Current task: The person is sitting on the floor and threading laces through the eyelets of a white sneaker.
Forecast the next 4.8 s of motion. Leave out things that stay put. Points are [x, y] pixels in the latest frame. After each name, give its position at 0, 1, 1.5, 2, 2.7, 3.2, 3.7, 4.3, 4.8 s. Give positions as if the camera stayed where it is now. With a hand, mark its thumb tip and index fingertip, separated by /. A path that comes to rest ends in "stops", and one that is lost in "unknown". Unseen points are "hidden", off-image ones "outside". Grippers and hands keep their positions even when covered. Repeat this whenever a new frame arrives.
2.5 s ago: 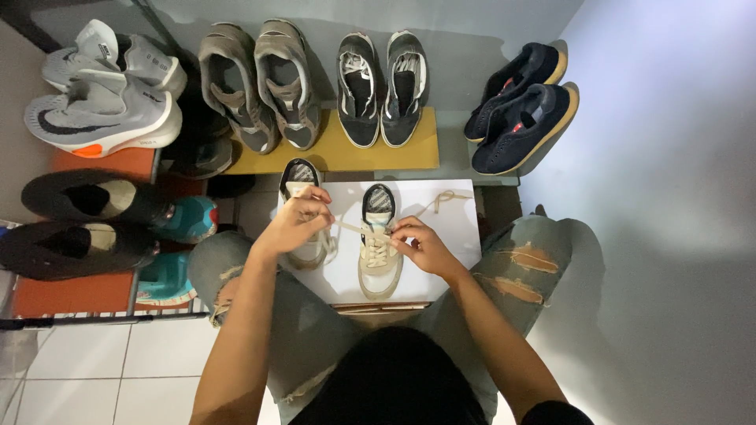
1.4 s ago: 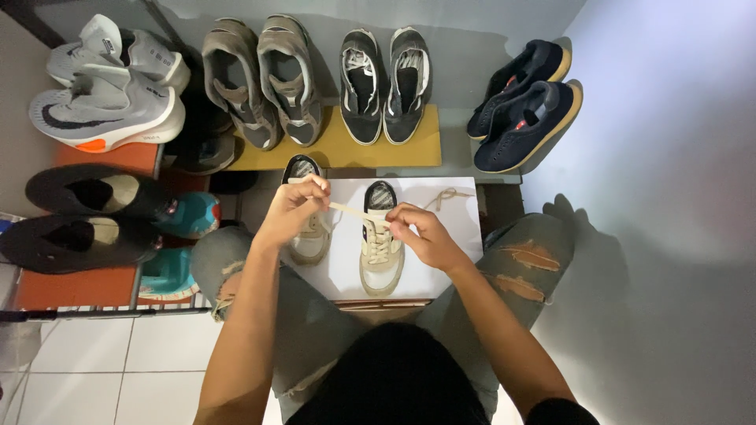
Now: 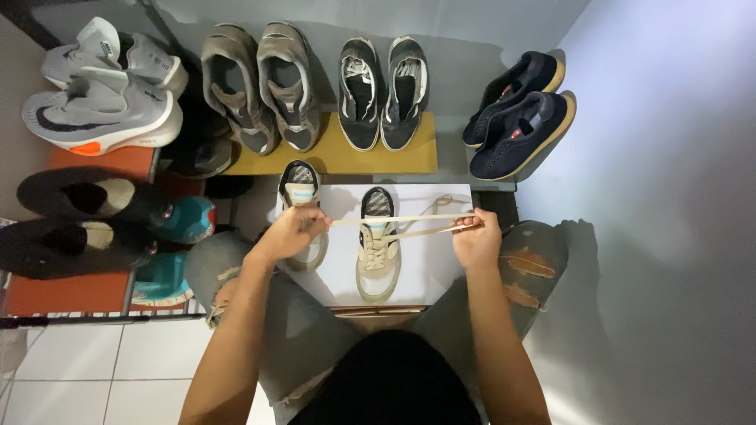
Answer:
cream shoelace: [402, 220] [401, 225] [401, 220] [368, 233] [374, 239] [350, 237] [379, 239] [355, 234] [355, 232]
left hand: [326, 225]/[326, 234] [297, 221]/[297, 227] [292, 233]/[294, 239] [330, 239]/[330, 237] [350, 242]/[349, 241] [349, 245]/[347, 246] [356, 242]/[354, 246] [362, 244]/[360, 249] [370, 235]/[365, 235]
right hand: [477, 209]/[477, 225] [479, 210]/[478, 225] [467, 201]/[465, 217] [363, 182]/[364, 196] [257, 212]/[258, 223] [234, 249]/[240, 254] [313, 231]/[312, 227] [375, 236]/[374, 233] [372, 235]/[371, 233]

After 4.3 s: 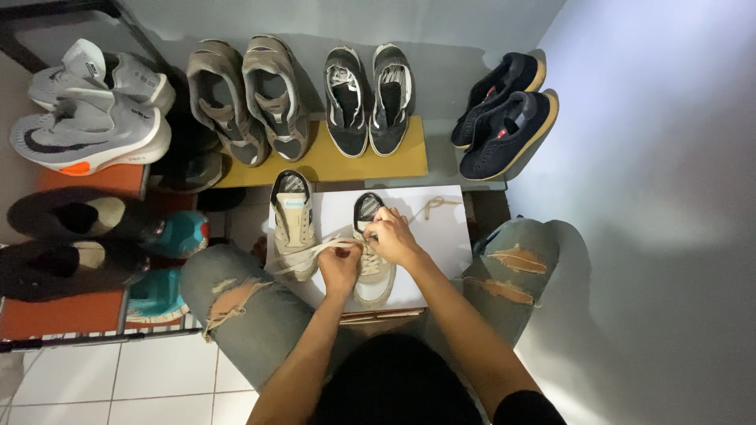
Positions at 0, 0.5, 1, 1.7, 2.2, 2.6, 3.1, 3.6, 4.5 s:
cream shoelace: [348, 241] [348, 239] [349, 239] [346, 235] [348, 237] [348, 238] [349, 239] [352, 241] [370, 253]
left hand: [356, 250]/[355, 256] [363, 241]/[359, 241] [360, 246]/[354, 255] [364, 247]/[362, 247] [362, 250]/[361, 250] [364, 248]/[361, 249] [364, 248]/[361, 251] [363, 247]/[359, 251] [370, 250]/[363, 233]

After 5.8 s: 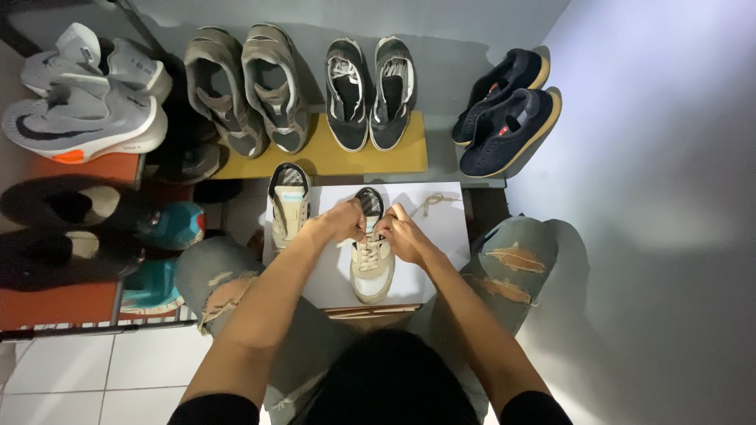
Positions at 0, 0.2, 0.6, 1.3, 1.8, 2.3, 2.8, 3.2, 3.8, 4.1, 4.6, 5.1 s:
cream shoelace: [371, 244] [374, 239] [381, 231] [390, 223] [392, 221] [395, 218] [396, 218] [395, 217] [392, 219] [379, 234] [369, 246] [369, 246]
right hand: [377, 232]/[378, 230] [387, 229]/[389, 228] [406, 219]/[407, 219] [439, 200]/[439, 198] [453, 189]/[454, 188] [480, 179]/[479, 180] [483, 182]/[480, 181] [478, 181]/[473, 175] [474, 174]/[471, 175] [394, 196]/[395, 192] [370, 239]/[376, 228] [367, 242]/[375, 235]

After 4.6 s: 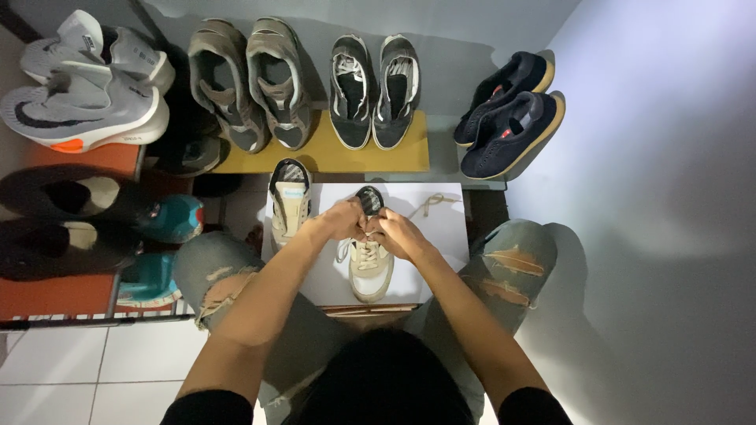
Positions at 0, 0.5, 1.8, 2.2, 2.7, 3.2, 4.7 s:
cream shoelace: [369, 244] [368, 245] [382, 231] [385, 227] [390, 222] stops
right hand: [369, 238]/[376, 227] [367, 240]/[375, 234] [407, 222]/[406, 222] [420, 216]/[421, 214] [433, 210]/[434, 208] [445, 205]/[446, 202] [435, 185]/[437, 195]

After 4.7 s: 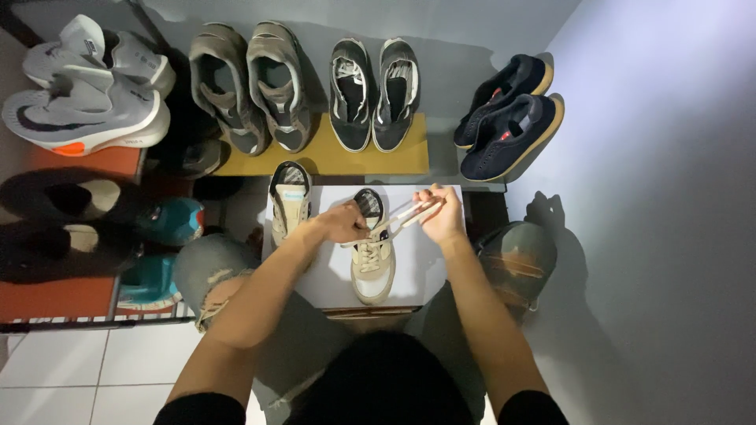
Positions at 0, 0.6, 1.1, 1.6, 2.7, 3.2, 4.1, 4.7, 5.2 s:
cream shoelace: [392, 222] [373, 238] [374, 237] [374, 240] [382, 232] [384, 229] stops
right hand: [435, 188]/[437, 197] [379, 235]/[384, 228] [378, 237]/[376, 229] [382, 232]/[382, 228] [407, 225]/[407, 224] [416, 221]/[418, 220] [425, 214]/[429, 213] stops

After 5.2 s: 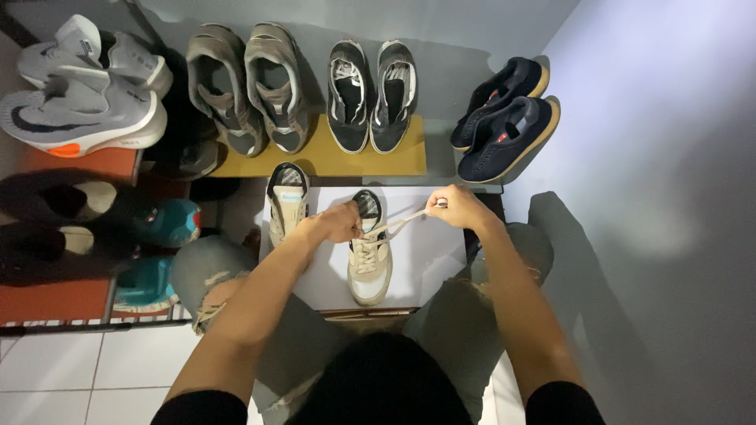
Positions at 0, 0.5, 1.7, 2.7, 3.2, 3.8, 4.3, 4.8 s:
cream shoelace: [386, 227] [385, 228] [390, 225] [372, 241] [371, 241] [367, 248] stops
right hand: [427, 214]/[430, 213] [428, 212]/[429, 211] [443, 201]/[444, 200] [397, 191]/[391, 187] [391, 226]/[388, 217] [379, 242]/[381, 238] [375, 242]/[377, 240] [369, 243]/[372, 241]

